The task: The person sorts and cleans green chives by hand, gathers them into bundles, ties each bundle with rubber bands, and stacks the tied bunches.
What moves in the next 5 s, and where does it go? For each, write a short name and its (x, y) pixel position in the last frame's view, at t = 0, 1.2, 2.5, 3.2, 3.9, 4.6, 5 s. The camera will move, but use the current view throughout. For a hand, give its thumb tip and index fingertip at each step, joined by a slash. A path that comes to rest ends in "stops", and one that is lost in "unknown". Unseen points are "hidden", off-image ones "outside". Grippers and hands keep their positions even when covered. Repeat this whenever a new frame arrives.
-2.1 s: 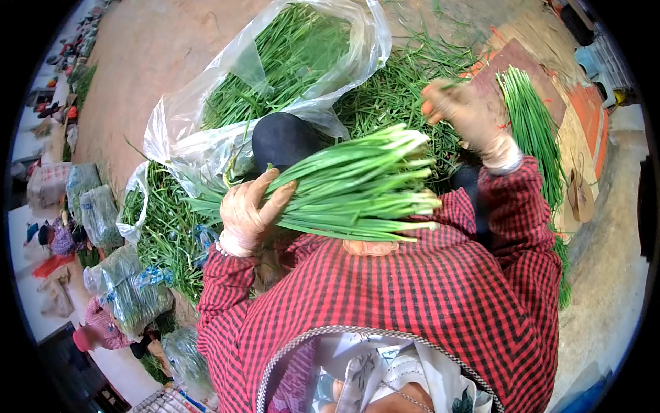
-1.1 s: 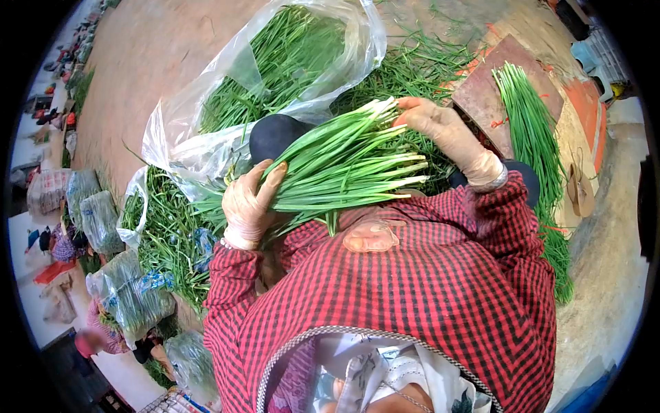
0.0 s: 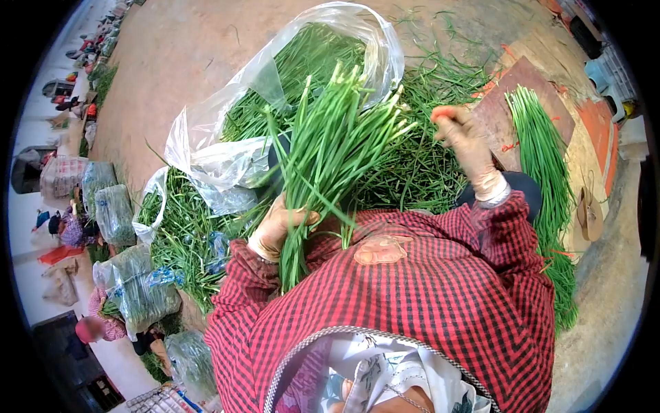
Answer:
bunch of green chives: (325, 155) (343, 163) (345, 173) (354, 175) (348, 169) (347, 166) (326, 155)
left hand: (317, 214)/(320, 191) (338, 222)/(331, 194) (327, 235)/(331, 205) (332, 238)/(334, 201) (327, 226)/(328, 197) (320, 229)/(319, 200) (315, 220)/(313, 192)
right hand: (438, 123)/(435, 114) (432, 128)/(438, 92) (433, 113)/(435, 106) (440, 102)/(442, 83) (428, 145)/(429, 139) (437, 133)/(427, 127) (470, 127)/(478, 123)

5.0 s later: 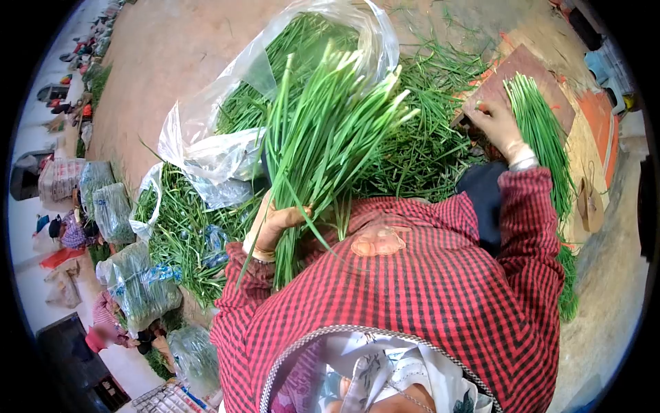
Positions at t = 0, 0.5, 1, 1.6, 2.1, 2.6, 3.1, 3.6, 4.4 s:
bunch of green chives: (318, 145) (405, 71) (454, 114) (415, 147) (400, 155) (396, 138) (369, 100) (520, 134) (566, 135)
left hand: (308, 211)/(305, 182) (390, 138)/(372, 76) (351, 72)/(367, 60) (361, 88)/(380, 61) (356, 88)/(386, 52) (340, 34)/(347, 18) (423, 37)/outside (521, 42)/(520, 15) (536, 159)/(536, 150)
right hand: (468, 114)/(476, 110) (403, 81)/(389, 74) (470, 140)/(452, 101) (423, 95)/(410, 93) (395, 91)/(395, 105) (360, 121)/(366, 23) (410, 119)/(427, 29) (534, 104)/(544, 62) (561, 105)/(563, 92)

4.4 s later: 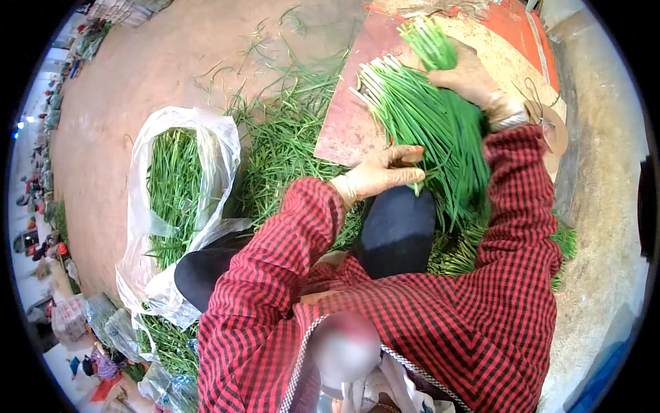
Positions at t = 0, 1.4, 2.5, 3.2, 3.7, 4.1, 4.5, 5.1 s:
bunch of green chives: (459, 108) (418, 129) (421, 121) (428, 122) (426, 134) (429, 133) (437, 133) (453, 139)
red tie band: (392, 141) (387, 152) (379, 150) (397, 129) (401, 135) (401, 134) (399, 123) (399, 125)
left hand: (419, 175)/(423, 152) (384, 151)/(375, 134) (384, 145)/(380, 143) (396, 128)/(401, 126) (404, 140)/(405, 141) (402, 138)/(405, 140) (404, 129)/(403, 131) (400, 110)/(395, 98)
right hand: (433, 73)/(432, 48) (393, 87)/(415, 59) (435, 68)/(437, 68) (429, 73)/(429, 70) (404, 122)/(399, 111) (405, 125)/(397, 115) (410, 129)/(401, 97) (410, 120)/(408, 117)

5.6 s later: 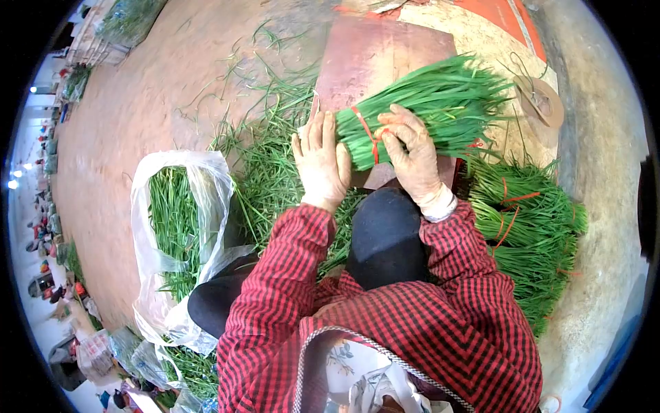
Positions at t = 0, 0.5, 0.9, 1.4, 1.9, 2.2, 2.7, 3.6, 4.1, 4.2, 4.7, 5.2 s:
bunch of green chives: (418, 112) (417, 120) (413, 120) hidden hidden hidden (410, 122) (417, 122) (416, 125) (417, 125) (403, 127) (404, 125)
red tie band: (371, 136) (377, 144) (375, 144) hidden hidden hidden (373, 131) (380, 157) (380, 159) (380, 159) (373, 153) (374, 150)
left hand: (343, 142)/(332, 111) (363, 154)/(346, 119) (347, 142)/(343, 125) (288, 153)/(282, 147) (243, 176)/(246, 175) (229, 188)/(234, 190) (227, 201)/(231, 196) (379, 169)/(370, 105) (379, 167)/(365, 103) (381, 167)/(366, 103) (369, 157)/(362, 138) (365, 145)/(359, 130)
right hand: (382, 134)/(380, 128) (391, 157)/(387, 149) (390, 159)/(386, 154) (394, 150)/(392, 147) (394, 148)/(392, 147) (395, 148)/(394, 148) (391, 146)/(385, 144) (449, 133)/(458, 118) (444, 154)/(441, 154) (447, 155)/(445, 156) (434, 121)/(433, 110) (425, 155)/(425, 145)

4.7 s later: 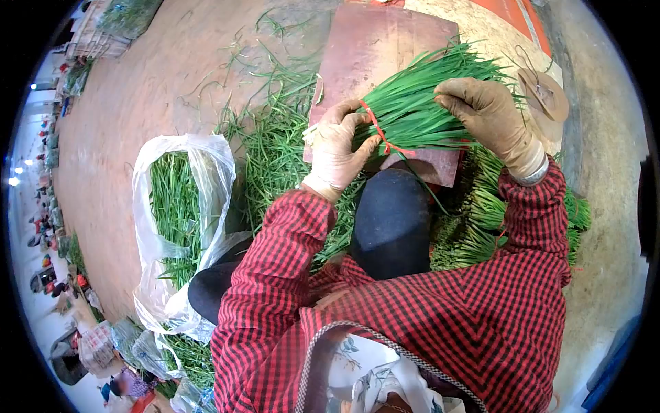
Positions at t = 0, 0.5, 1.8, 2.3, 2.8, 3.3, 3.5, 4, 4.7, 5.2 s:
bunch of green chives: (410, 108) (411, 107) (413, 110) (417, 112) (426, 111) (424, 110) (422, 110) (421, 111) (413, 100) (416, 111)
red tie band: (379, 134) (381, 132) (380, 120) (382, 133) (388, 147) (387, 148) (385, 148) (387, 147) (379, 127) (393, 134)
left hand: (376, 138)/(369, 118) (372, 127)/(366, 112) (251, 141)/(259, 137) (327, 156)/(311, 118) (386, 158)/(378, 95) (388, 156)/(376, 96) (388, 157)/(375, 96) (390, 158)/(376, 98) (380, 143)/(363, 91) (375, 141)/(359, 83)
right hand: (442, 101)/(441, 91) (434, 134)/(434, 124) (382, 141)/(382, 82) (400, 156)/(415, 151) (459, 112)/(458, 109) (440, 116)/(440, 119) (442, 121)/(443, 123) (523, 76)/(512, 68) (396, 146)/(389, 130) (413, 155)/(414, 164)

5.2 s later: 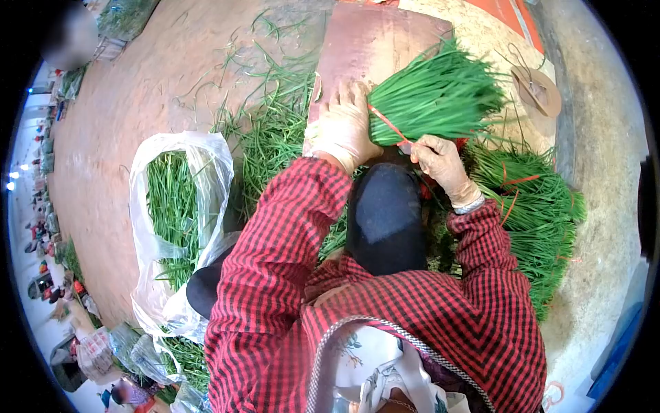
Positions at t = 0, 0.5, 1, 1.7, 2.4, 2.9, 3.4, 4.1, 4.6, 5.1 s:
bunch of green chives: (415, 105) (412, 88) (399, 58) (377, 77) (394, 82) (400, 87) (376, 78) (467, 117) (543, 228) (512, 245)
red tie band: (392, 128) (381, 109) (387, 89) (368, 108) (354, 122) (368, 130) (348, 106) (454, 206) (534, 237) (483, 263)
left hand: (375, 135)/(358, 78) (383, 140)/(362, 99) (394, 109)/(378, 72) (373, 144)/(354, 114) (361, 146)/(324, 114) (372, 154)/(339, 96) (357, 121)/(351, 104) (442, 201)/(441, 172) (445, 221)/(446, 194) (452, 235)/(460, 214)
right hand: (412, 147)/(413, 157) (402, 101)/(395, 120) (387, 131)/(403, 73) (353, 189)/(346, 152) (375, 129)/(369, 112) (382, 131)/(386, 151) (385, 103)/(371, 113) (510, 146)/(496, 86) (567, 231)/(565, 218) (516, 249)/(519, 261)

